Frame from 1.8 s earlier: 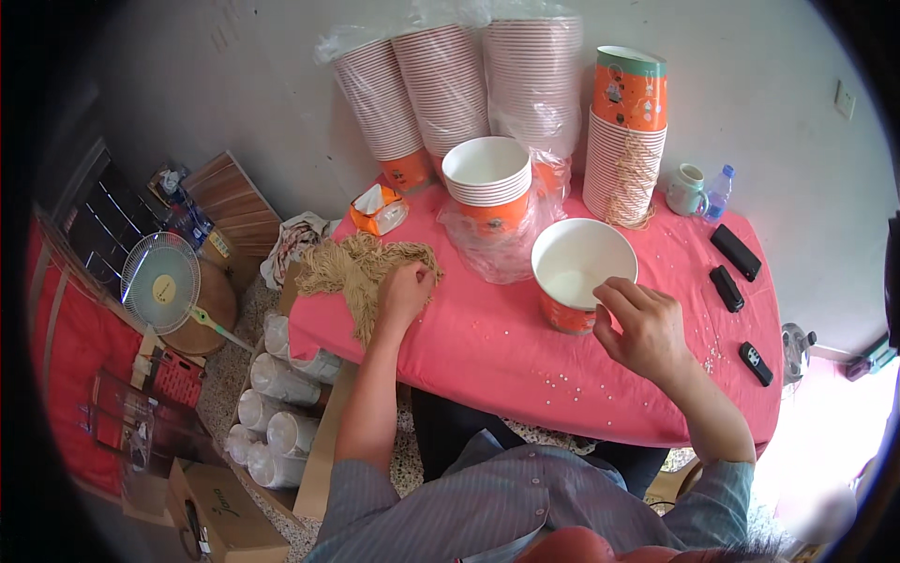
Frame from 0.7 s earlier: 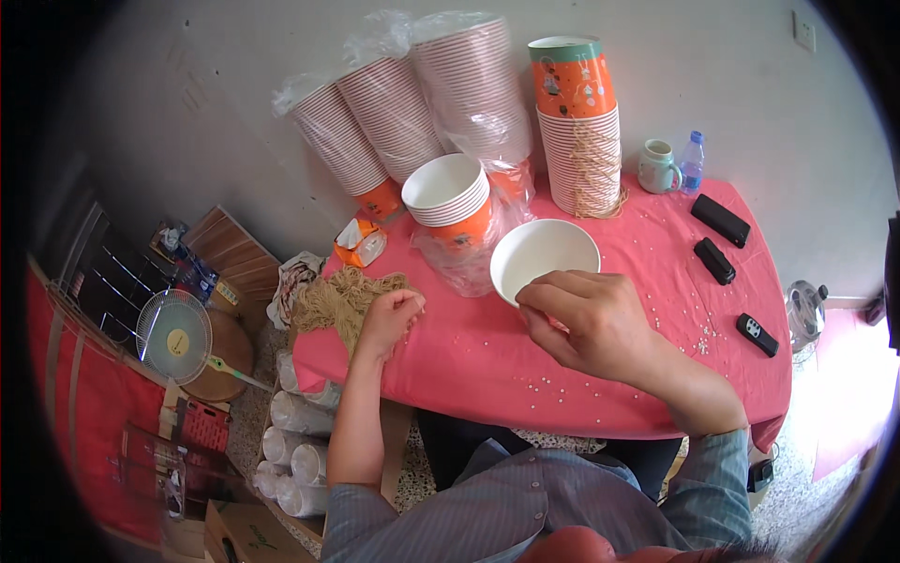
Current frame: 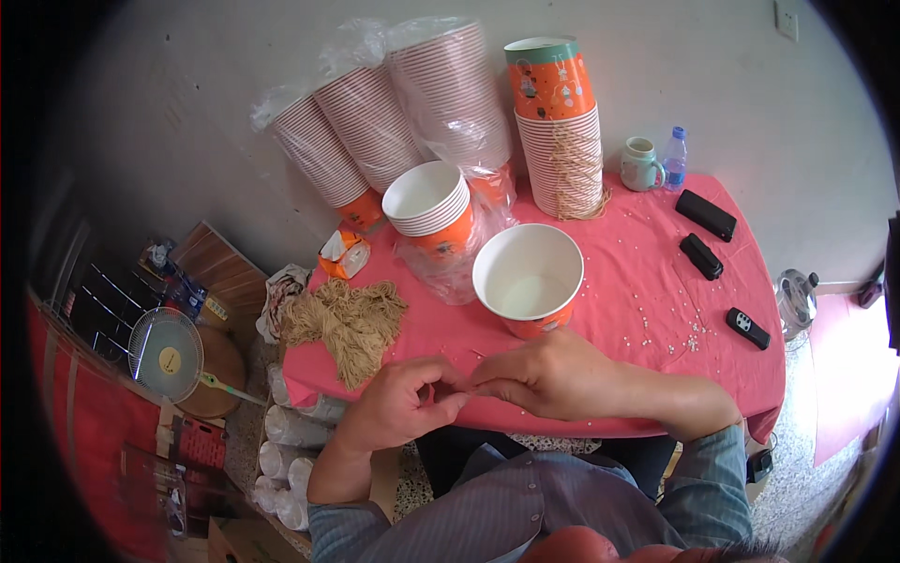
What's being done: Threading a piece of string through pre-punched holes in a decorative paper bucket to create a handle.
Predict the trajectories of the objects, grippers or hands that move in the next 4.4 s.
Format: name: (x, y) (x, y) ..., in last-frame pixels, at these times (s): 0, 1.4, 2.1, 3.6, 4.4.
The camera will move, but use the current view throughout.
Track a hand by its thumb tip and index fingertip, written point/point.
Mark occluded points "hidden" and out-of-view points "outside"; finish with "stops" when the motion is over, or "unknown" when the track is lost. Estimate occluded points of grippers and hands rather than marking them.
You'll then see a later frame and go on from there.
orange decorated paper bucket: (529, 280) (529, 280) (529, 280) (521, 284) (518, 313)
piece of tan string: (467, 380) (473, 369) (480, 385) (553, 260) (586, 341)
left hand: (464, 404)/(464, 395) (476, 375)/(474, 356) (482, 399)/(486, 413) (504, 323)/(504, 304) (490, 304)/(495, 296)
right hand: (491, 393)/(468, 369) (496, 369)/(492, 360) (504, 395)/(501, 389) (553, 266)/(553, 256) (519, 278)/(521, 273)

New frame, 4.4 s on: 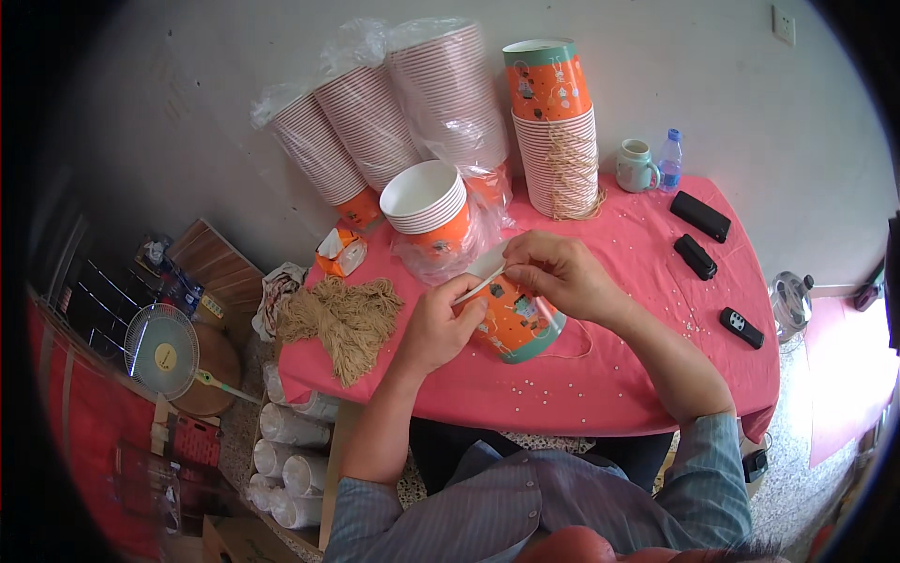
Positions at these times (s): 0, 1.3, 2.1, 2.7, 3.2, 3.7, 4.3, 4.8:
orange decorated paper bucket: (512, 310) (491, 290) (495, 296) (491, 292) (490, 291) (470, 278) (466, 283) (470, 277)
piece of tan string: (579, 338) (533, 352) (546, 343) (549, 352) (550, 351) (548, 350) (559, 337) (554, 319)
left hand: (484, 301)/(489, 293) (479, 295)/(480, 275) (491, 296)/(491, 299) (498, 299)/(491, 308) (503, 302)/(498, 306) (516, 299)/(501, 300) (514, 305)/(508, 286) (517, 281)/(513, 277)
right hand: (514, 275)/(515, 270) (503, 325)/(499, 309) (519, 286)/(515, 278) (517, 287)/(518, 279) (522, 288)/(523, 281) (520, 283)/(522, 276) (523, 277)/(527, 280) (528, 274)/(530, 281)

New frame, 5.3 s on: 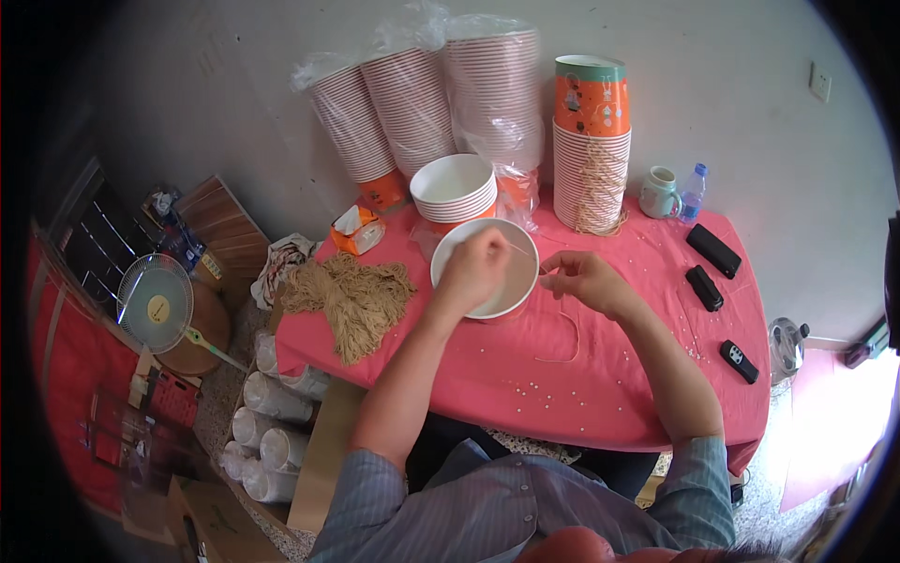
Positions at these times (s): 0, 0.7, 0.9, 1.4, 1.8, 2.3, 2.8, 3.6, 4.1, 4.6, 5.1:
piece of tan string: (560, 315) (552, 252) (564, 244) (583, 251) (561, 272) (564, 257) (563, 263) (567, 271) (566, 274) (568, 272) (558, 267)
left hand: (504, 246)/(503, 250) (553, 240)/(563, 235) (559, 244)/(559, 247) (572, 264)/(569, 268) (558, 246)/(557, 255) (557, 242)/(552, 253) (559, 249)/(558, 254) (559, 251)/(560, 259) (552, 256)/(560, 262) (554, 253)/(559, 260) (547, 254)/(552, 264)
right hand: (545, 278)/(543, 273) (566, 236)/(558, 247) (575, 228)/(567, 240) (605, 212)/(594, 201) (600, 230)/(598, 228) (587, 247)/(586, 244) (589, 253)/(594, 252) (590, 271)/(591, 268) (568, 251)/(566, 253) (569, 248)/(565, 250) (569, 258)/(563, 255)

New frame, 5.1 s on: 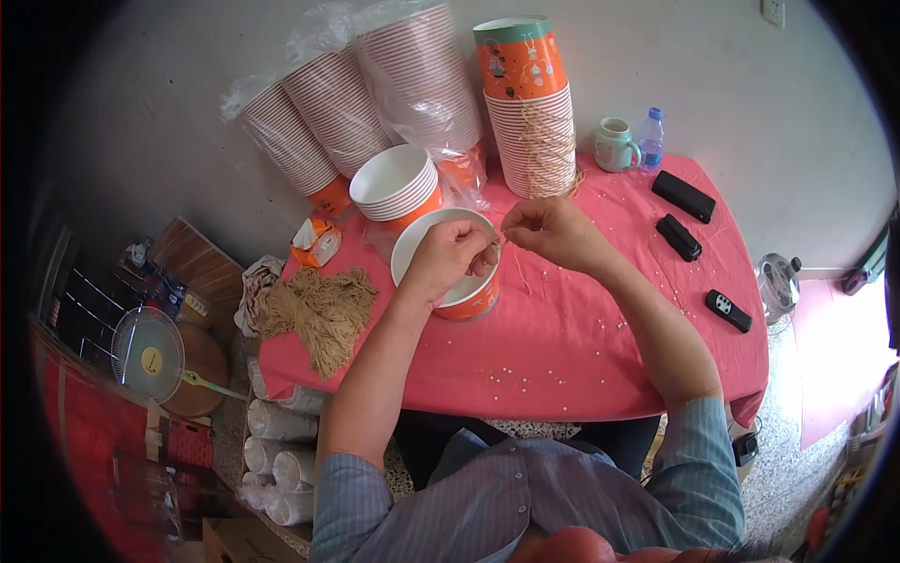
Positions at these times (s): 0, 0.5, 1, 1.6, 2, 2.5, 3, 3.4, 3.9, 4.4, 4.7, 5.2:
piece of tan string: (505, 246) (506, 245) (507, 244) (498, 246) (494, 243) (492, 236) (489, 232) (488, 233) (490, 240) (494, 245) (526, 213) (528, 208)
left hand: (490, 235)/(498, 244) (494, 241)/(499, 253) (494, 243)/(500, 255) (489, 241)/(496, 250) (489, 239)/(492, 251) (481, 225)/(489, 233) (479, 216)/(488, 222) (477, 214)/(487, 218) (465, 211)/(473, 219) (460, 225)/(464, 232) (476, 230)/(479, 218) (516, 226)/(514, 220)
right hand: (514, 234)/(508, 233) (515, 227)/(510, 222) (514, 229)/(509, 224) (507, 236)/(501, 236) (505, 229)/(503, 233) (503, 238)/(499, 239) (503, 242)/(499, 244) (504, 249)/(498, 241) (506, 248)/(509, 247) (529, 224)/(529, 227) (536, 199)/(540, 211) (537, 191)/(540, 204)

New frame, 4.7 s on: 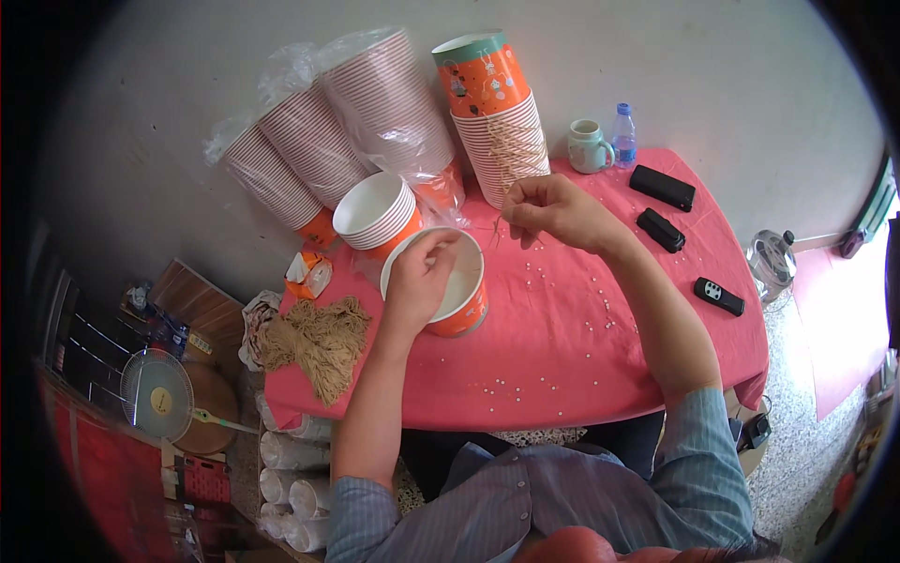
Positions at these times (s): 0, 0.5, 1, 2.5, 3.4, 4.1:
piece of tan string: (498, 228) (498, 223) (508, 220) (524, 204) (531, 209) (540, 232)
left hand: (454, 250)/(456, 237) (489, 242)/(487, 236) (505, 235)/(500, 216) (485, 265)/(477, 262) (492, 261)/(482, 261) (486, 267)/(479, 257)
right hand: (506, 213)/(512, 224) (504, 206)/(509, 218) (511, 203)/(512, 215) (589, 148)/(569, 135) (614, 152)/(585, 123) (613, 129)/(592, 133)

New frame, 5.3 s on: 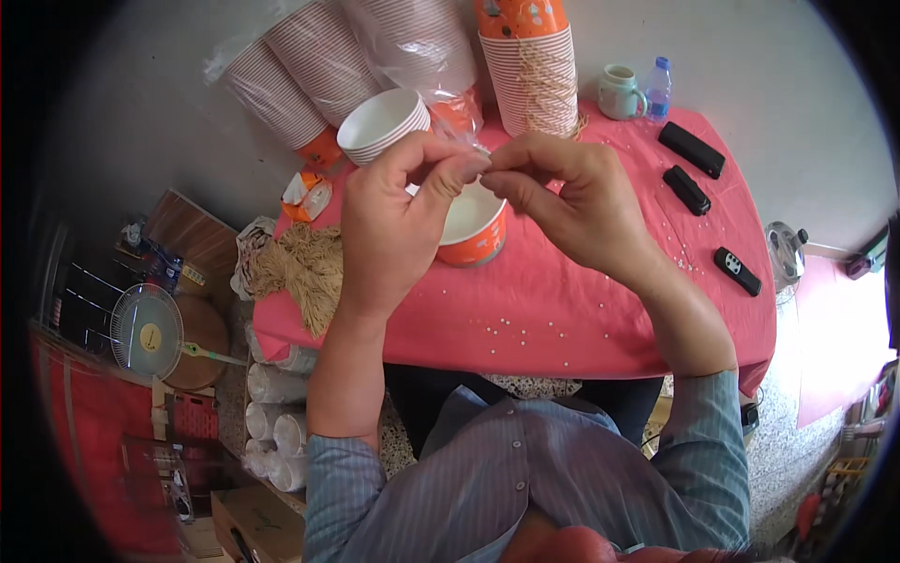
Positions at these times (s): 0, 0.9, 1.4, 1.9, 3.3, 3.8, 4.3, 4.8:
orange decorated paper bucket: (460, 218) (460, 218) (457, 207) (507, 260) (521, 289) (517, 310) (512, 310) (493, 295)
piece of tan string: (481, 172) (479, 191) (502, 181) (487, 197) (481, 232) (486, 250) (485, 247) (480, 223)
left hand: (482, 157)/(473, 157) (470, 192)/(467, 194) (412, 194)/(411, 188) (434, 239)/(438, 219) (451, 326)/(458, 316) (452, 336)/(459, 332) (445, 333)/(456, 328) (417, 307)/(422, 288)
right hand: (494, 184)/(490, 169) (497, 196)/(496, 191) (503, 174)/(504, 168) (498, 198)/(497, 197) (502, 232)/(503, 230) (511, 245)/(517, 246) (510, 249)/(516, 245) (499, 229)/(503, 227)

